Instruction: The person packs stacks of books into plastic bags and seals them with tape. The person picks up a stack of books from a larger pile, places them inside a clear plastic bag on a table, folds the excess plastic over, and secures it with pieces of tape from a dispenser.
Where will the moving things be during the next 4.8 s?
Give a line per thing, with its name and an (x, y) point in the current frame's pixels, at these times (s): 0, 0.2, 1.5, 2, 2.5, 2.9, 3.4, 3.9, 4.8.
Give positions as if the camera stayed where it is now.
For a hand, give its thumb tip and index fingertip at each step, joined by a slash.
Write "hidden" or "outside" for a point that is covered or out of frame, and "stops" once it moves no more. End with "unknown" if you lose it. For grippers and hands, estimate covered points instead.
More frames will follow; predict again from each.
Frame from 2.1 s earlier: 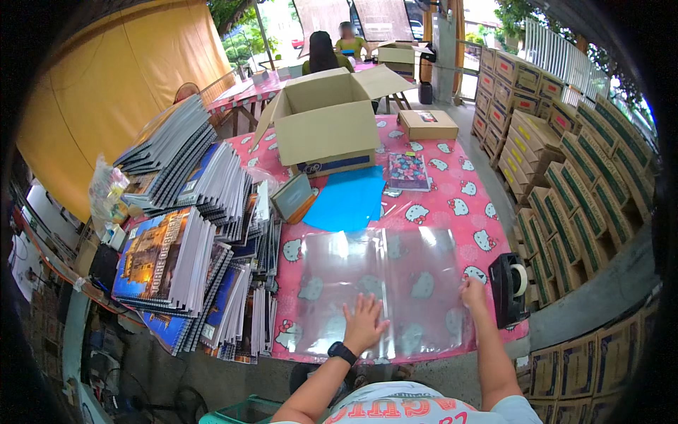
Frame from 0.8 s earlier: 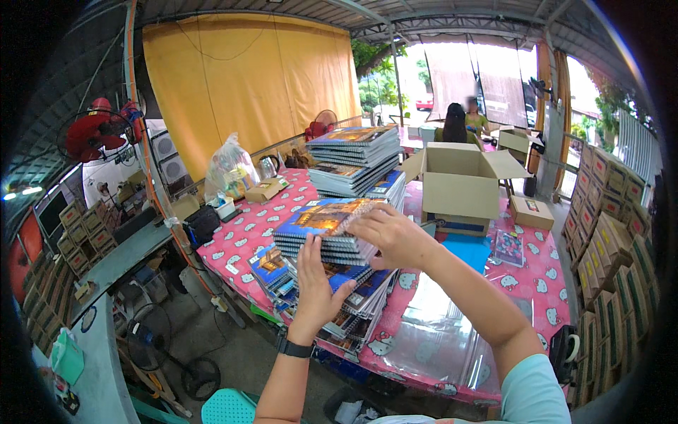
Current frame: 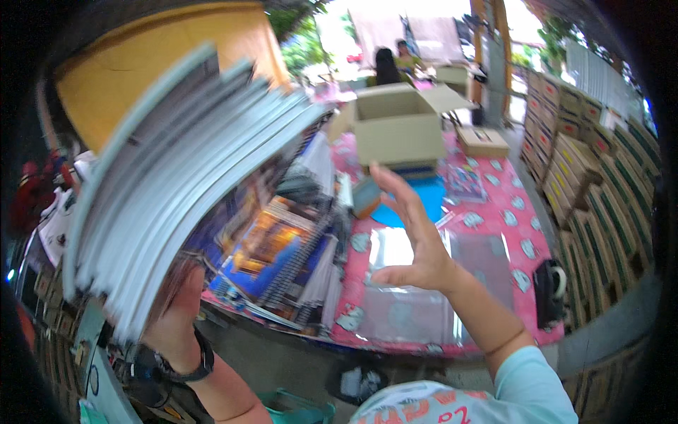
stack of spiral notebooks: (175, 191) (404, 239) (446, 287) (442, 284) (438, 278) (439, 282) (440, 284) (443, 275) (434, 275)
clear plastic wrapping bag: (434, 295) (434, 295) (434, 295) (434, 295) (434, 295) (434, 295) (437, 289) (446, 283) (428, 288)
left hand: (185, 268)/(141, 243) (334, 293)/(293, 241) (434, 307)/(426, 279) (434, 313)/(433, 298) (430, 284)/(426, 282) (433, 279)/(427, 290) (417, 274)/(407, 286) (475, 259)/(465, 239) (431, 289)/(410, 269)
right hand: (370, 279)/(386, 177) (443, 293)/(439, 214) (455, 302)/(471, 267) (466, 309)/(481, 246) (458, 283)/(464, 270) (488, 291)/(501, 280) (488, 288)/(491, 281) (463, 304)/(459, 292) (445, 289)/(455, 282)

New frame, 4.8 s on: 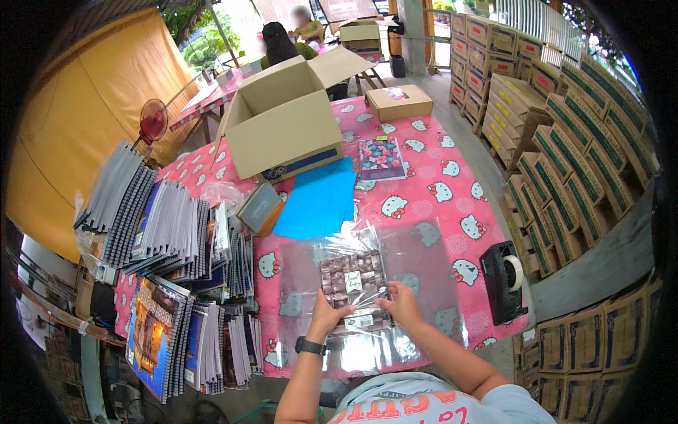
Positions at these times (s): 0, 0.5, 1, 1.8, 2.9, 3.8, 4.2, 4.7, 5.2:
stack of spiral notebooks: (356, 291) (373, 292) stops
clear plastic wrapping bag: (360, 295) (372, 297) (363, 301) (361, 293) (361, 297) (362, 294) (371, 299) (378, 295) (379, 301)
piece of clear tape: hidden hidden hidden hidden hidden hidden hidden (514, 297) (512, 330)
left hand: (357, 307)/(330, 284) (338, 300)/(340, 293) (322, 296)/(306, 289) (314, 329)/(312, 314) (368, 337)/(368, 320) (366, 306)/(364, 280) (384, 301)/(378, 270) (377, 300)/(371, 269) (377, 301)/(370, 268)
right hand: (376, 299)/(389, 284) (392, 300)/(405, 279) (377, 305)/(383, 277) (371, 307)/(366, 291) (371, 292)/(374, 295) (377, 322)/(366, 276) (388, 335)/(396, 284) (515, 300)/(525, 288) (512, 329)/(517, 325)

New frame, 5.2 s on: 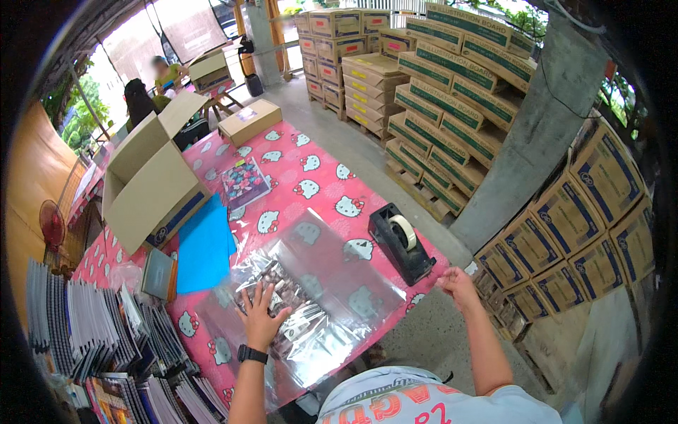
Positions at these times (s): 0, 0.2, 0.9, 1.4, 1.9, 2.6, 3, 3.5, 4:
stack of spiral notebooks: (284, 307) (284, 307) (285, 305) (257, 276) (262, 299) (250, 300) (251, 303) (253, 304) (247, 305)
clear plastic wrapping bag: (288, 312) (289, 313) (286, 306) (261, 280) (264, 301) (255, 303) stops
piece of clear tape: (439, 278) (379, 316) hidden hidden hidden hidden hidden hidden hidden
left hand: (291, 312)/(271, 286) (295, 310)/(274, 284) (265, 305)/(240, 296) (254, 304)/(222, 285) (268, 320)/(229, 299) (250, 329)/(247, 323) (253, 343)/(250, 340) (249, 346)/(227, 320) (282, 351)/(268, 306)
right hand: (438, 277)/(442, 270) (383, 305)/(384, 300) (333, 302)/(337, 286) (285, 277)/(279, 235) (293, 313)/(276, 264) (309, 289)/(293, 271) (309, 291)/(289, 275) (302, 309)/(274, 306) (313, 321)/(274, 313)

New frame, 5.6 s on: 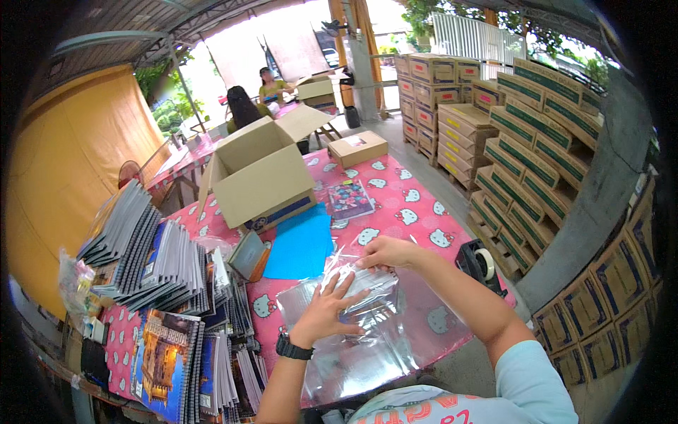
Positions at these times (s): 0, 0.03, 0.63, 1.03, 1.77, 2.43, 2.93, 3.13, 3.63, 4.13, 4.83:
stack of spiral notebooks: (360, 288) (359, 288) (360, 291) (358, 283) (356, 290) (362, 285) (367, 279) (356, 284) (356, 286) (360, 284) (378, 301)
clear plastic wrapping bag: (360, 288) (359, 288) (359, 292) (357, 284) (355, 292) (357, 291) (361, 286) (352, 291) (355, 290) (359, 289) (381, 298)
piece of clear tape: hidden hidden hidden hidden hidden hidden (496, 289) (500, 305) (349, 257) hidden hidden
left hand: (361, 333)/(369, 292) (361, 333)/(369, 292) (362, 330)/(363, 288) (357, 309)/(354, 292) (353, 303)/(347, 294) (385, 304)/(363, 277) (384, 313)/(371, 273) (379, 315)/(366, 275) (387, 313)/(374, 276) (376, 302)/(356, 259) (340, 286)/(336, 277)
right hand: (359, 265)/(366, 269) (353, 267)/(360, 271) (364, 287)/(378, 262) (375, 268)/(368, 255) (369, 297)/(367, 289) (359, 268)/(362, 267) (498, 287)/(499, 292) (504, 304)/(505, 308) (359, 261)/(364, 261) (401, 288)/(403, 292) (409, 271)/(402, 255)

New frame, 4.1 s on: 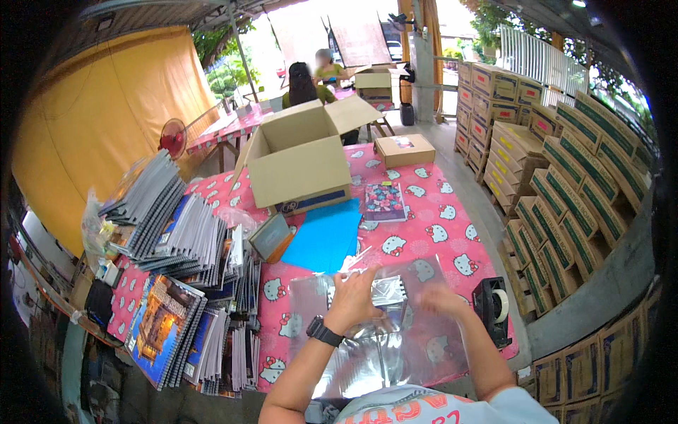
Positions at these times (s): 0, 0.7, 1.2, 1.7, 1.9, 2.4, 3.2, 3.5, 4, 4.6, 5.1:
stack of spiral notebooks: (373, 296) (383, 322) (383, 322) (382, 320) (382, 319) (386, 323) (379, 324) (379, 322) (383, 327) (388, 317) (389, 317)
clear plastic wrapping bag: (373, 298) (390, 316) (381, 312) (382, 321) (381, 321) (385, 323) (378, 326) (379, 324) (382, 329) (387, 319) (388, 318)
left hand: (386, 315)/(379, 267) (353, 293)/(352, 283) (363, 278)/(357, 272) (368, 353)/(366, 338) (371, 332)/(360, 314) (369, 289)/(360, 278) (327, 367)/(331, 343) (360, 368)/(359, 328) (356, 381)/(366, 338) (369, 372)/(385, 329) (368, 368)/(385, 328)
right hand: (416, 306)/(416, 310) (425, 297)/(423, 277) (423, 324)/(414, 308) (417, 344)/(410, 326) (418, 347)/(409, 331) (418, 352)/(405, 333) (418, 361)/(391, 339) (422, 364)/(390, 343) (423, 370)/(387, 347) (483, 302)/(481, 296) (509, 346)/(509, 350)

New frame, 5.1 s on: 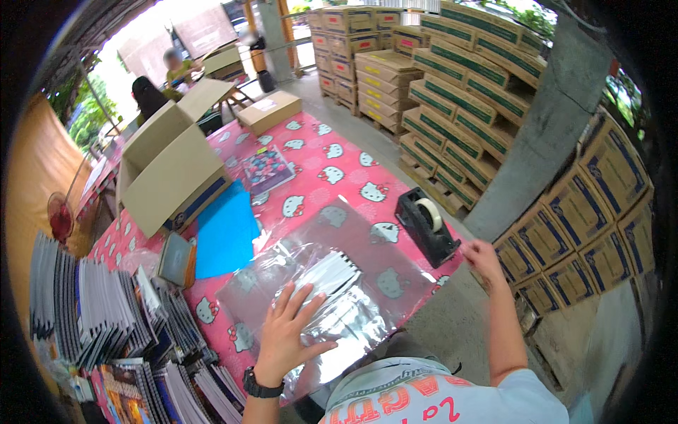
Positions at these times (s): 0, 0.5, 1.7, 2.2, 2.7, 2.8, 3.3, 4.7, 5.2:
stack of spiral notebooks: (323, 283) (319, 285) (323, 289) (323, 289) (326, 298) stops
clear plastic wrapping bag: (323, 285) (318, 289) (324, 278) (318, 284) (325, 297) stops
piece of clear tape: (461, 248) (312, 280) hidden hidden hidden hidden hidden hidden hidden
left hand: (336, 344)/(326, 297) (339, 344)/(332, 293) (276, 285)/(256, 251) (313, 293)/(304, 270) (326, 314)/(318, 303) (324, 316)/(314, 303) (295, 315)/(267, 284) (319, 308)/(308, 288) (317, 311)/(315, 304)
right hand: (461, 250)/(463, 253) (321, 292)/(332, 272) (310, 276)/(305, 267) (331, 277)/(318, 264) (345, 303)/(338, 294) (345, 302)/(339, 294) (348, 296)/(339, 289) (349, 297)/(330, 281) (341, 298)/(337, 292)

